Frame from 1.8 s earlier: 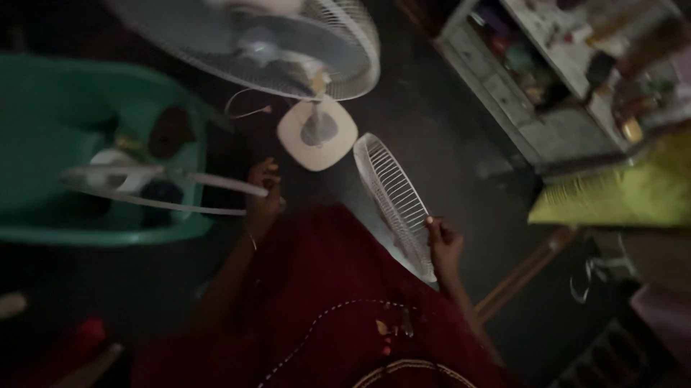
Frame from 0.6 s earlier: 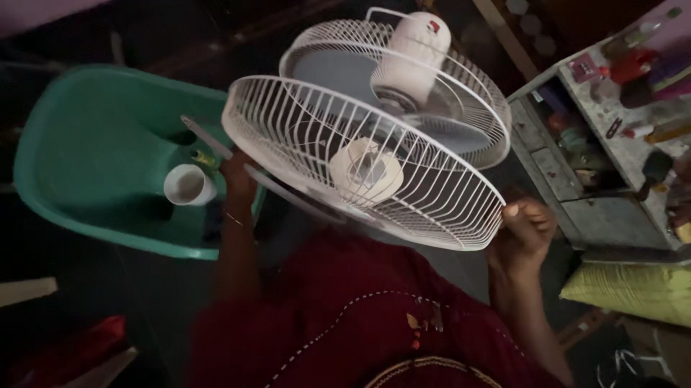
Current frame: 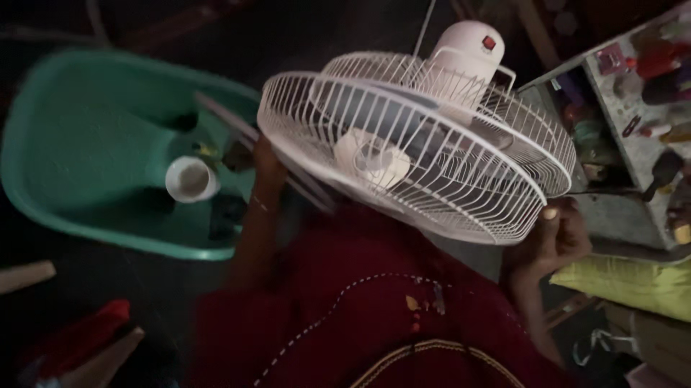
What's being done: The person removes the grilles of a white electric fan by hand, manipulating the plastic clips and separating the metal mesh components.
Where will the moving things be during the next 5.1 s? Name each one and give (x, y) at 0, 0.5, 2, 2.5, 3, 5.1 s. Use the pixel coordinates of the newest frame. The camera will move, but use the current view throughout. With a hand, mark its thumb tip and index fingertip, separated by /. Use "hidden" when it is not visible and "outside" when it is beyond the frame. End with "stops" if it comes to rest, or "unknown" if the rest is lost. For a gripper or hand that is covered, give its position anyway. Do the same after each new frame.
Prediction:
white wire front fan grille: (397, 162) (388, 137) (440, 175) (431, 210) (407, 233) (421, 231)
grey plastic grille locking ring: (265, 151) (257, 152) (278, 145) (240, 120) (254, 202) (456, 54)
white pedestal fan with rear grille: (445, 121) (405, 102) (459, 126) (425, 132) stops
left hand: (286, 138)/(283, 119) (263, 115)/(275, 103) (308, 122)/(318, 119) (259, 150)/(240, 140) (248, 171)/(249, 153) (298, 24)/(290, 21)
right hand: (551, 210)/(531, 220) (537, 170)/(524, 175) (584, 208)/(561, 190) (519, 218)/(523, 245) (477, 223)/(474, 244) (535, 245)/(534, 280)

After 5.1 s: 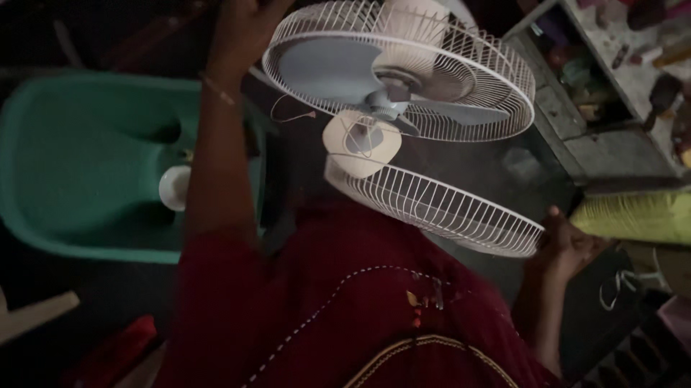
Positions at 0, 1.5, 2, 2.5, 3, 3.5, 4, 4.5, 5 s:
white wire front fan grille: (434, 207) (459, 120) (452, 120) (452, 123) (448, 122) (449, 124) (436, 116) (439, 104) (435, 101)
grey plastic grille locking ring: (459, 13) (467, 25) (462, 26) (451, 27) (436, 20) stops
white pedestal fan with rear grille: (399, 73) (453, 67) (451, 67) (450, 69) (450, 66) (446, 63) (438, 62) (434, 56) (433, 55)
left hand: outside (388, 131)/(389, 33) (396, 108)/(382, 29) (384, 115)/(373, 55) (398, 142)/(377, 56) (462, 140)/(480, 73) (471, 83)/(462, 72) (465, 65)/(457, 59) (468, 62)/(460, 55)
right hand: (555, 212)/(555, 248) (613, 134)/(584, 164) (603, 139)/(574, 162) (606, 133)/(589, 159) (597, 143)/(582, 164) (584, 137)/(567, 164) (576, 133)/(554, 167) (478, 163)/(555, 102) (458, 152)/(532, 94)

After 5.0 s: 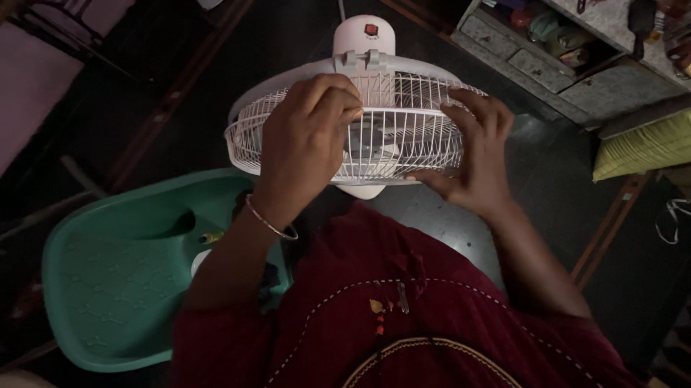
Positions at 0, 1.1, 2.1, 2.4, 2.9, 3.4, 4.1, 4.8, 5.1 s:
white wire front fan grille: (358, 148) (359, 148) (379, 143) (385, 144) (384, 146) (376, 142) (364, 155) (363, 166) (377, 171)
white pedestal fan with rear grille: (362, 97) (359, 97) (382, 94) (391, 93) (385, 100) (380, 97) (362, 105) (382, 111) (383, 113)
left hand: (363, 112)/(354, 110) (376, 124)/(375, 91) (404, 178)/(385, 107) (397, 172)/(370, 110) (393, 167)/(365, 107) (395, 174)/(365, 112) (391, 173)/(364, 118) (404, 164)/(366, 138) (430, 208)/(381, 143)
right hand: (407, 176)/(446, 107) (415, 178)/(446, 109) (412, 175)/(449, 114) (530, 143)/(521, 120) (473, 155)/(441, 139) (470, 150)/(444, 135) (459, 147)/(442, 130) (462, 144)/(446, 133) (476, 141)/(459, 128)

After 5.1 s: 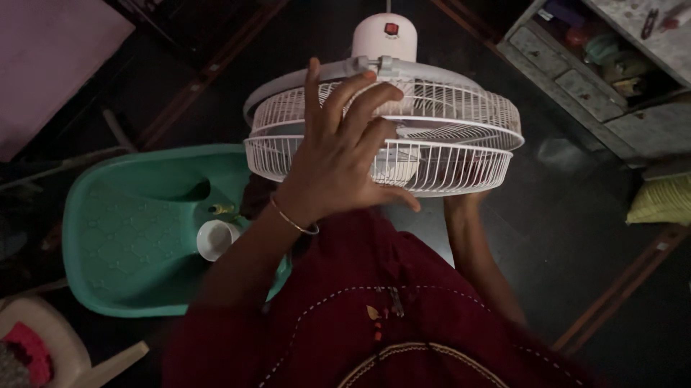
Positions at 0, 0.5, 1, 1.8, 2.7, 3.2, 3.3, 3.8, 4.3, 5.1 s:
white wire front fan grille: (380, 167) (388, 144) (392, 143) (390, 140) (396, 144) (395, 144) (396, 144) (394, 154) stops
white pedestal fan with rear grille: (385, 106) (402, 86) (395, 91) (400, 89) (400, 92) (399, 91) (400, 91) (398, 98) stops
left hand: (421, 211)/(380, 137) (437, 175)/(399, 103) (443, 172)/(401, 110) (439, 163)/(404, 97) (443, 162)/(408, 104) (449, 165)/(419, 106) (453, 164)/(423, 98) (453, 163)/(420, 100) (453, 157)/(416, 77) (445, 141)/(405, 82)
right hand: (493, 150)/(477, 134) (504, 153)/(488, 135) (506, 162)/(495, 144) (506, 165)/(495, 143) (511, 160)/(502, 140) (514, 162)/(502, 141) (513, 159)/(501, 139) (518, 166)/(500, 138) (518, 162)/(499, 136) (482, 175)/(505, 151)

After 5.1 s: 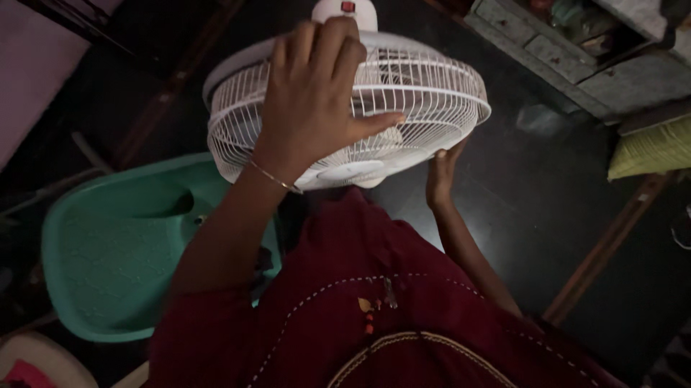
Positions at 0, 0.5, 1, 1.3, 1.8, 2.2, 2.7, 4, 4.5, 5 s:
white wire front fan grille: (351, 138) (356, 141) (356, 143) (365, 144) (390, 141) (409, 142) (399, 135) (374, 133) (361, 133) (366, 134)
grey plastic grille locking ring: (362, 41) (362, 41) (362, 41) (362, 41) (362, 41) (362, 41) (362, 41) (326, 34) (317, 84) (323, 84)
white pedestal fan with rear grille: (348, 81) (353, 93) (352, 96) (360, 91) (383, 83) (401, 86) (385, 83) (364, 79) (356, 69) (360, 68)
right hand: (447, 151)/(468, 125) (438, 152)/(458, 146) (354, 199)/(420, 167) (355, 189)/(430, 167) (366, 185)/(444, 166) (380, 183)/(454, 167) (379, 182)/(451, 159) (409, 30)/(401, 12) (421, 80)/(417, 70) (417, 80)/(411, 65)

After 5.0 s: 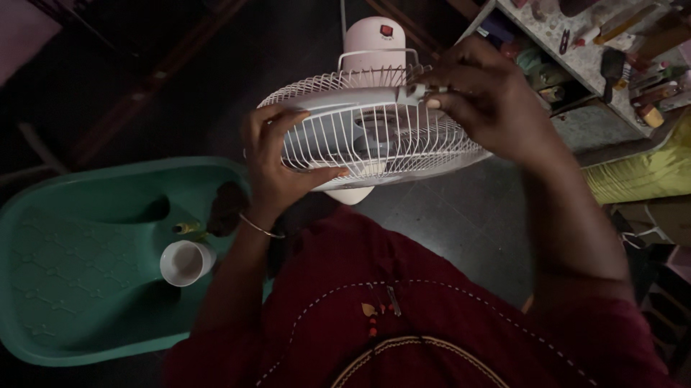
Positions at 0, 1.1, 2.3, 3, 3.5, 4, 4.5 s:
grey plastic grille locking ring: (367, 96) (367, 98) (383, 98) (383, 90) (389, 93) (378, 98) (365, 101)
right hand: (429, 100)/(424, 87) (429, 105)/(415, 82) (439, 105)/(435, 83) (444, 102)/(458, 79) (454, 106)/(452, 82) (453, 118)/(447, 83) (460, 112)/(451, 83)

